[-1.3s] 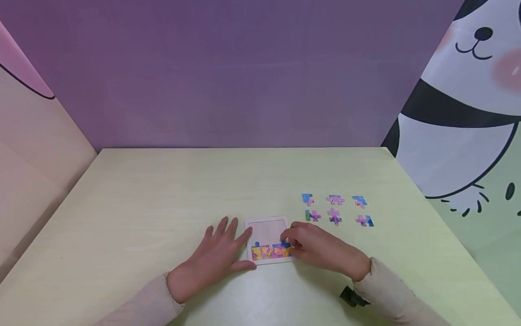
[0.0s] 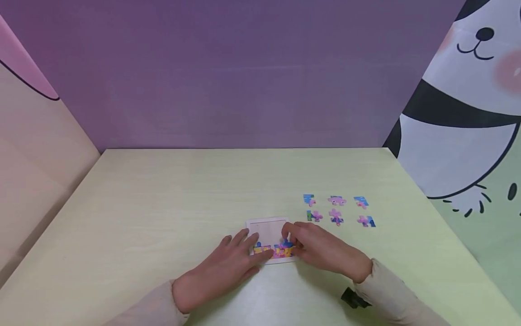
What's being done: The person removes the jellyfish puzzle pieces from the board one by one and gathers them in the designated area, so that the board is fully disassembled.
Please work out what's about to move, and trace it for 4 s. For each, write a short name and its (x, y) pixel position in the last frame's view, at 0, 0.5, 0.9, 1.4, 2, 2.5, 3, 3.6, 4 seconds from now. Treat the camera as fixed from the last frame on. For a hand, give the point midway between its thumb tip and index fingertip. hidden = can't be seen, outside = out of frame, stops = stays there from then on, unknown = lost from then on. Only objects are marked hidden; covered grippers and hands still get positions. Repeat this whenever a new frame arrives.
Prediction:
blue and orange corner puzzle piece: (287, 249) (293, 246) (306, 245) (336, 240) (367, 243) (374, 240) stops
right hand: (298, 243) (303, 239) (316, 238) (345, 233) (373, 232) (378, 233) stops

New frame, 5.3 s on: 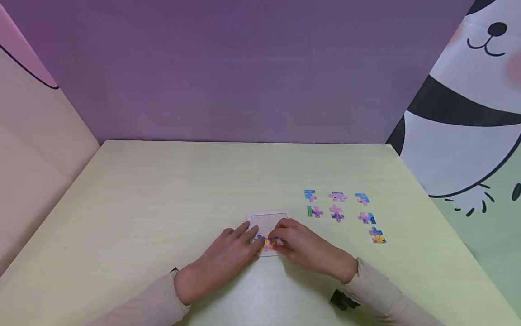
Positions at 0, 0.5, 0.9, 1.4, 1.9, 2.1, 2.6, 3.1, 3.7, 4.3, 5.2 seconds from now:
pink and orange edge puzzle piece: (273, 244) (273, 243) (275, 244) (285, 237) (306, 231) (311, 231) (321, 232) (334, 230) (340, 232) stops
right hand: (282, 243) (285, 241) (286, 241) (294, 234) (313, 228) (319, 229) (328, 230) (341, 227) stops

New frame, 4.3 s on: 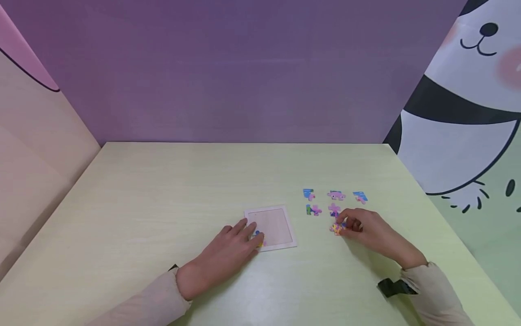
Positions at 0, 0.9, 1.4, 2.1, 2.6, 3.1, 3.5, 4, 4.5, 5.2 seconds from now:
yellow corner puzzle piece with blue tab: (259, 240) (259, 240) (259, 240) (259, 240) (257, 240) (257, 240) (258, 240) (259, 241) (265, 241) (284, 230)
right hand: (346, 226) (342, 225) (313, 223) (271, 230) (269, 235) (269, 236) (269, 234) (272, 236) (275, 234) (294, 224)

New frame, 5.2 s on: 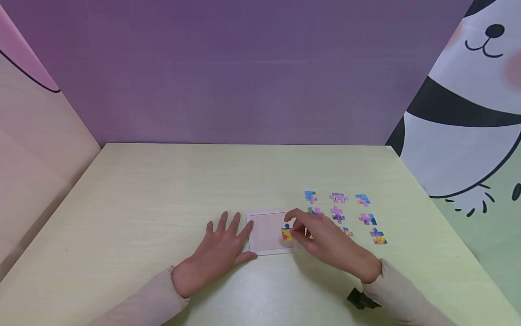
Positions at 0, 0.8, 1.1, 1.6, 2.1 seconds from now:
yellow corner puzzle piece with blue tab: (287, 234) (314, 232) (317, 230) (316, 230) hidden
right hand: (297, 227) (323, 224) stops

